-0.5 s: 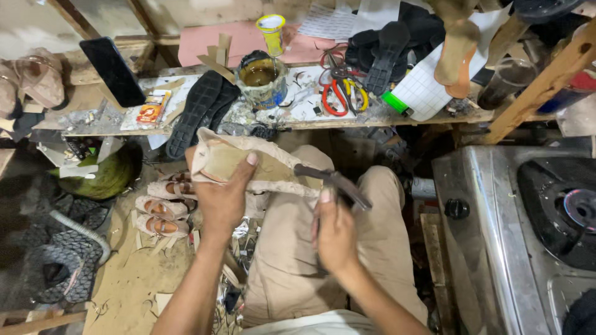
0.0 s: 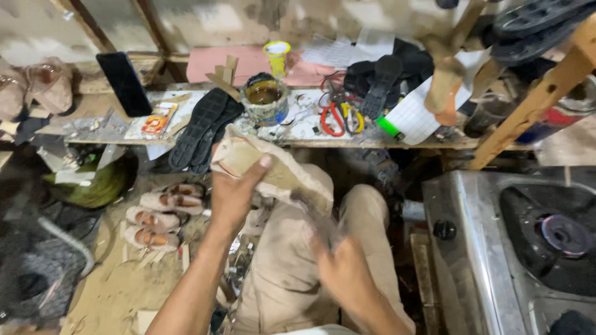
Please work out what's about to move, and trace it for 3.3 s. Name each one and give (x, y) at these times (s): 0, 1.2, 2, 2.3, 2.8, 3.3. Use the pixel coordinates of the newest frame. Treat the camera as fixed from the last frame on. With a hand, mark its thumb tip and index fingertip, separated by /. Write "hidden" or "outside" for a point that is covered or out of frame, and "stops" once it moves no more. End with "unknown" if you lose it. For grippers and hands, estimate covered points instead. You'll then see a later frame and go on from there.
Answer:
beige shoe on a shoe last: (272, 171) (346, 198) (391, 193) (419, 194) (395, 202) (301, 209)
cobbler's hammer with black grip: (328, 237) (316, 320) stops
left hand: (268, 161)/(249, 147) (314, 156)/(371, 170) (359, 192)/(391, 200) (391, 229)/(404, 215) (378, 207)/(374, 171) (270, 183)/(315, 182)
right hand: (309, 236)/(312, 242) (331, 273)/(368, 221) (396, 257)/(414, 236) (433, 253)/(424, 224) (425, 251)/(402, 229) (383, 236)/(374, 220)

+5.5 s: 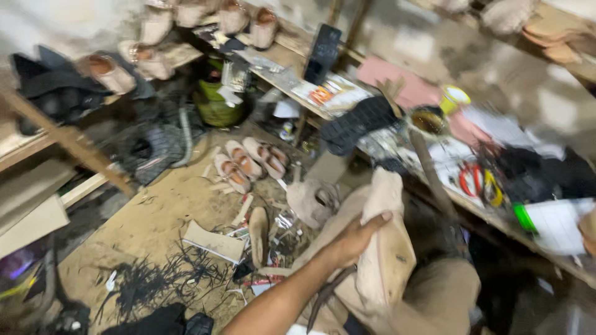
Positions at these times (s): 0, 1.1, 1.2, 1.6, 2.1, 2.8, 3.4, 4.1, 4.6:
beige shoe on a shoe last: (384, 244) (418, 261) (418, 259) (413, 255) (398, 250) outside outside (418, 242) (419, 256)
left hand: (385, 216)/(390, 214) (423, 234)/(432, 236) (425, 236)/(432, 237) (409, 218)/(432, 231) (386, 201)/(430, 229) (479, 302)/(480, 300) (470, 296)/(473, 289) (428, 253)/(440, 217) (411, 267)/(423, 228)
right hand: (580, 205)/(561, 214) (573, 297)/(558, 293) (574, 295)/(560, 289) (557, 293)/(550, 283) (492, 221)/(487, 206) outside outside (442, 272)/(434, 259) (462, 280)/(461, 266)

